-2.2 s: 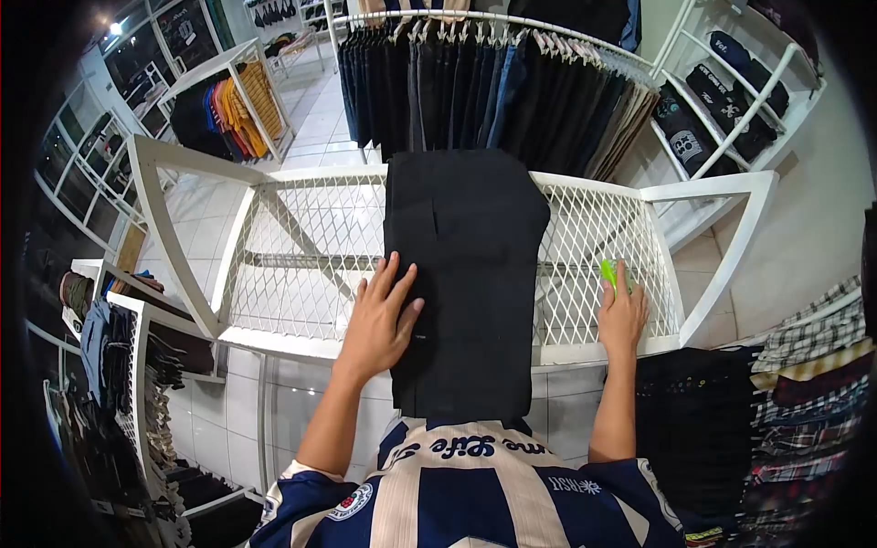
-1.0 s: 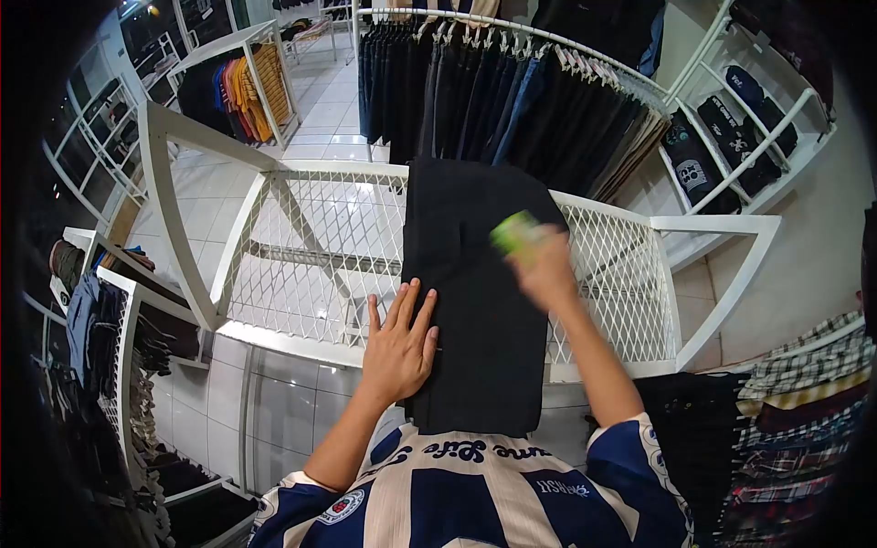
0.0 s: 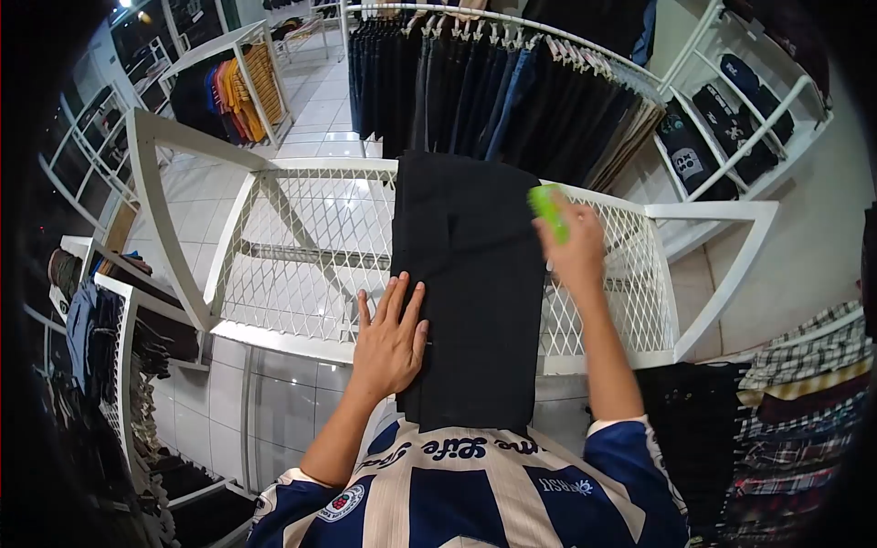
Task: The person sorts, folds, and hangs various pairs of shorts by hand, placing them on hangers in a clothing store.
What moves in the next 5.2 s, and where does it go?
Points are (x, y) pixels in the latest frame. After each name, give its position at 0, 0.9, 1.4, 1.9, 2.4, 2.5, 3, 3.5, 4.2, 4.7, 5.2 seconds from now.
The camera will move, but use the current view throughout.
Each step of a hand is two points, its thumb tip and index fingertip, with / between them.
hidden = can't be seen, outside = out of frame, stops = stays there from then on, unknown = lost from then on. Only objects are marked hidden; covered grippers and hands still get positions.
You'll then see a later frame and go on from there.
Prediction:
black shorts: (469, 288) (469, 288) (482, 282) (523, 287) (458, 268) stops
green lint brush: (550, 212) (618, 287) (618, 287) (618, 287) (618, 287) (618, 287) (618, 287) (609, 278) (550, 229) (502, 175) (507, 149)
left hand: (421, 323)/(418, 284) (391, 362)/(382, 354) (399, 361)/(387, 354) (433, 273)/(417, 263) (325, 250)/(324, 238) (328, 257)/(325, 246) (474, 350)/(467, 304) (483, 363)/(481, 323) (477, 368)/(434, 304) (476, 374)/(434, 306) (449, 366)/(427, 312)
right hand: (539, 223)/(556, 193) (476, 305)/(495, 302) (411, 289)/(428, 284) (628, 247)/(628, 246) (592, 266)/(593, 261) (585, 278)/(588, 271) (560, 230)/(596, 196) (597, 277)/(617, 257) (533, 245)/(547, 210) (498, 192)/(494, 168) (504, 156)/(512, 135)

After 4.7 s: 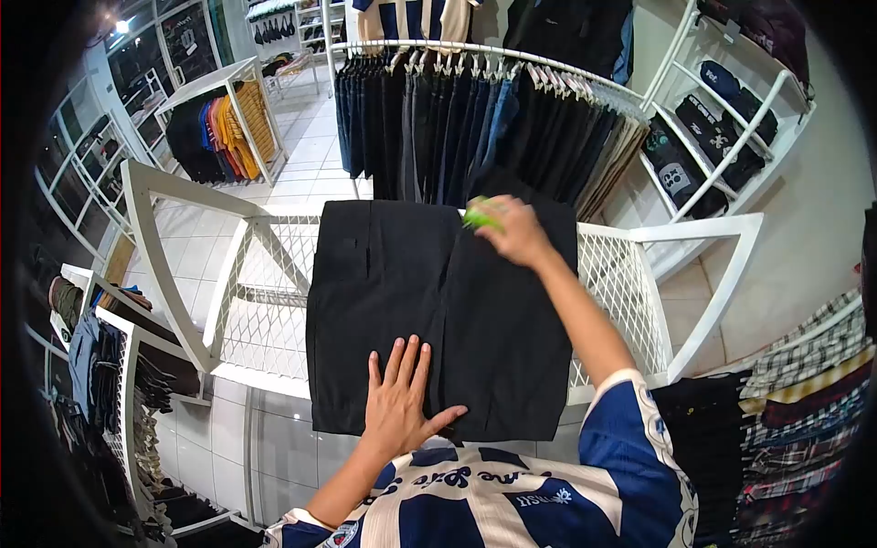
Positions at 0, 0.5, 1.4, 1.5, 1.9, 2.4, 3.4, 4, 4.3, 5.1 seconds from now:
green lint brush: (481, 216) (485, 191) (556, 299) (452, 345) (621, 317) (622, 332) stops
left hand: (465, 411)/(421, 348) (437, 405)/(414, 354) (354, 386)/(340, 350) (354, 387)/(342, 350) (351, 386)/(342, 354) (317, 384)/(311, 383) (290, 504)/(289, 494) (168, 428)/(168, 422) (168, 398)/(163, 393) (180, 408)/(179, 407)
right hand: (480, 232)/(475, 209) (484, 196)/(491, 174) (550, 301)/(569, 278) (452, 362)/(460, 330) (613, 317)/(629, 298) (550, 395)/(566, 384) (294, 505)/(281, 494) (166, 398)/(167, 388) (161, 368)/(167, 357) (179, 370)/(180, 365)

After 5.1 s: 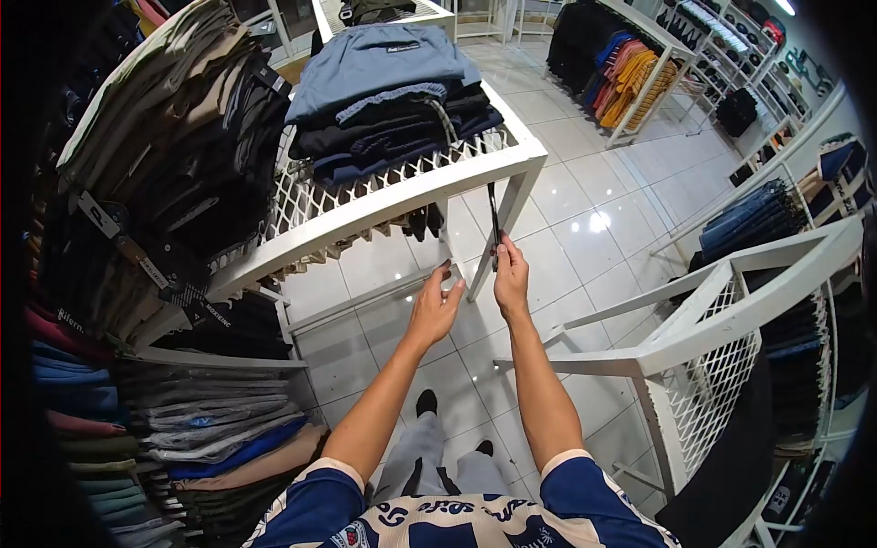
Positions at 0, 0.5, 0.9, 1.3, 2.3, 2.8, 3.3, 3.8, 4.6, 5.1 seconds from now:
black clip hanger: (493, 208) (477, 194) (480, 199) (485, 297) (603, 541) outside outside outside outside outside
left hand: (462, 281)/(446, 264) (461, 249)/(442, 227) (460, 254)/(448, 231) (476, 343)/(475, 333) (544, 523)/(587, 514) (617, 545)/(655, 540) (633, 522)/(630, 519) (641, 522)/(634, 521) (625, 537)/(616, 531) (664, 509)/(650, 507)
right hand: (502, 243)/(498, 233) (487, 224)/(487, 207) (480, 233)/(484, 219) (499, 375)/(496, 357) (691, 546)/(685, 522) outside outside outside outside/(610, 534) (620, 542)/(609, 533)

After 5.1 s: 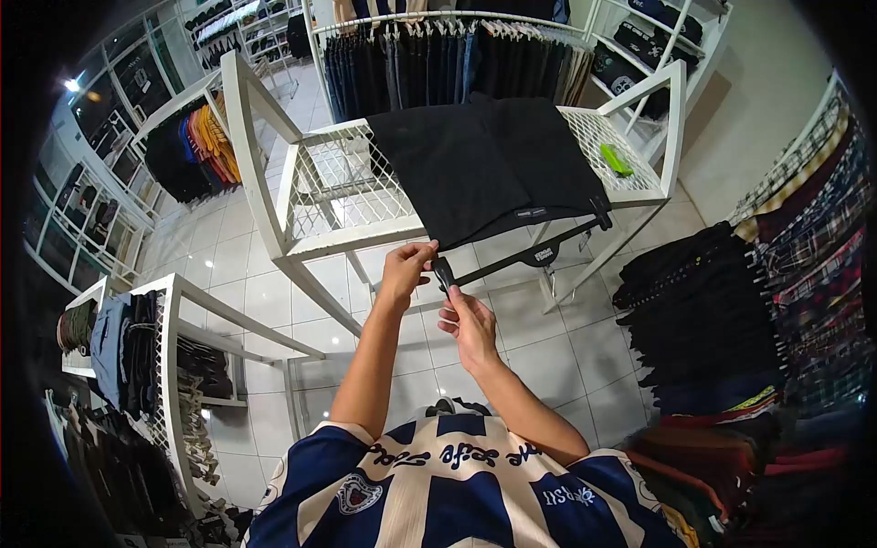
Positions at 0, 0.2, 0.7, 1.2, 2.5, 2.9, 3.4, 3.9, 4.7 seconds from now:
black clip hanger: (540, 253) (541, 253) (544, 241) (550, 236) (537, 251) (533, 251) (547, 243) (533, 251) (530, 247)
left hand: (434, 240)/(435, 254) (436, 243)/(433, 255) (438, 240)/(433, 254) (444, 251)/(447, 255) (455, 266)/(439, 263) (457, 261)/(439, 265) (572, 211)/(571, 199) (563, 213)/(568, 204) (543, 203)/(535, 188)
right hand: (451, 289)/(446, 298) (453, 285)/(448, 296) (462, 278)/(456, 288) (474, 278)/(468, 289) (593, 236)/(586, 244) (602, 210)/(594, 216) stops

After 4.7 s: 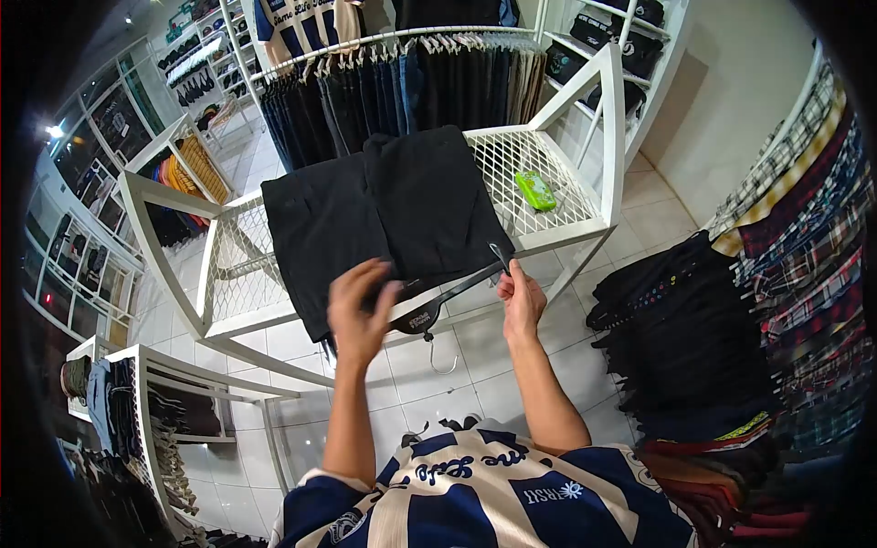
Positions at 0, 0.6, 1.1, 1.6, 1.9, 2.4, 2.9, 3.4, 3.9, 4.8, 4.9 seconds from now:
black shorts: (384, 219) (391, 223) (392, 226) (390, 225) (391, 225) (390, 228) (391, 230) (391, 235) (419, 293) (587, 370) (580, 386)
black clip hanger: (418, 316) (420, 315) (416, 321) (415, 327) (414, 324) (415, 316) (419, 315) (440, 299) (599, 311) (625, 398) (602, 389)
left hand: (394, 285)/(384, 269) (312, 324)/(330, 331) (313, 329)/(323, 330) (314, 328)/(319, 335) (314, 328)/(315, 331) (320, 336)/(319, 331) (322, 342)/(324, 334) (309, 342)/(309, 309) (438, 446)/(443, 423) (623, 424)/(611, 421) (617, 414)/(601, 404)
right hand: (514, 261)/(508, 274) (521, 264)/(514, 274) (363, 372)/(371, 367) (338, 373)/(343, 376) (335, 365)/(339, 370) (334, 353)/(341, 361) (344, 340)/(351, 342) (370, 322)/(378, 314) (538, 382)/(528, 368) (625, 455)/(622, 452) (609, 440)/(611, 435)

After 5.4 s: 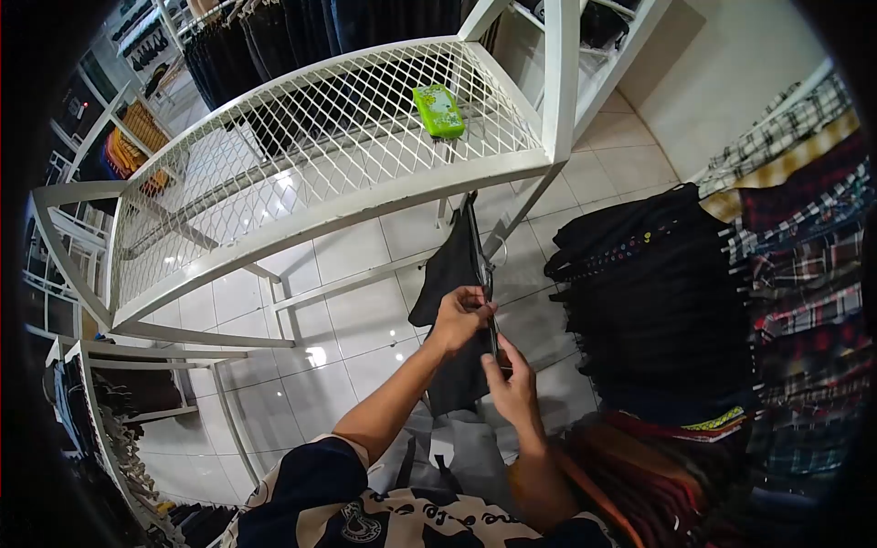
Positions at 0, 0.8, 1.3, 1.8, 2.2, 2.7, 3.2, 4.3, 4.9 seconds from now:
black shorts: (449, 281) (477, 234) (469, 262) (467, 208) (468, 212) (459, 218) (459, 218) hidden hidden
black clip hanger: (486, 278) (495, 195) (485, 193) (497, 199) (501, 198) hidden hidden hidden hidden
left hand: (496, 306)/(486, 299) (485, 194)/(488, 189) (479, 189)/(484, 186) (492, 209)/(490, 197) (493, 232)/(488, 216) (396, 408)/(392, 394) (228, 525)/(224, 512) unknown
right hand: (482, 359)/(500, 334) (499, 205)/(503, 186) (488, 196)/(490, 185) (502, 217)/(509, 195) (508, 232)/(516, 206) (408, 393)/(395, 382) (207, 514)/(199, 509) unknown

